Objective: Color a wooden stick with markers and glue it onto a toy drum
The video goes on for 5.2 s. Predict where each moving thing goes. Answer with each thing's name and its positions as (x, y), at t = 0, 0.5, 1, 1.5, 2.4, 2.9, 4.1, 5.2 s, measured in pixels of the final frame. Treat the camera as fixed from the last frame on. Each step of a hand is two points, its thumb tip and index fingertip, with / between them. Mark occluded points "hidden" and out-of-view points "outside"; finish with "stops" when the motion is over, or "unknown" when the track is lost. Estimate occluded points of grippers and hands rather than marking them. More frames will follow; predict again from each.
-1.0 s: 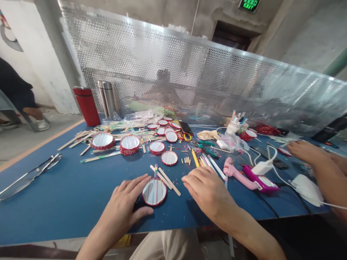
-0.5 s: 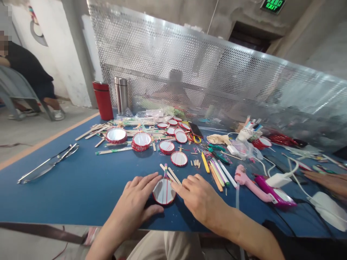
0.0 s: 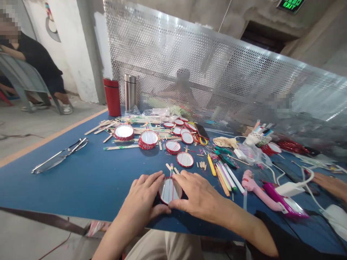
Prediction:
left hand: (169, 207)/(166, 176) (164, 201)/(166, 179) (165, 200)/(166, 180) (165, 200)/(166, 179) (166, 201)/(166, 180) (166, 201)/(166, 179) (168, 203)/(166, 178) (176, 199)/(167, 179)
right hand: (170, 205)/(173, 181) (171, 204)/(172, 183) (171, 205)/(173, 187) (171, 205)/(175, 188) (170, 207)/(174, 188) (171, 206)/(174, 187) (170, 205)/(174, 186) (256, 147)/(254, 165)

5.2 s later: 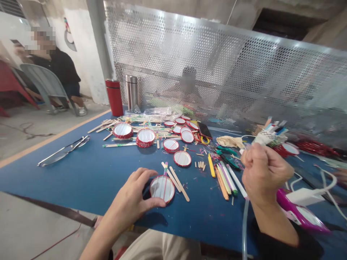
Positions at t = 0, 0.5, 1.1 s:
left hand: (165, 198)/(159, 177) (170, 207)/(163, 176) (170, 205)/(164, 178)
right hand: (253, 146)/(251, 166) (236, 155)/(240, 173) (227, 156)/(234, 174)

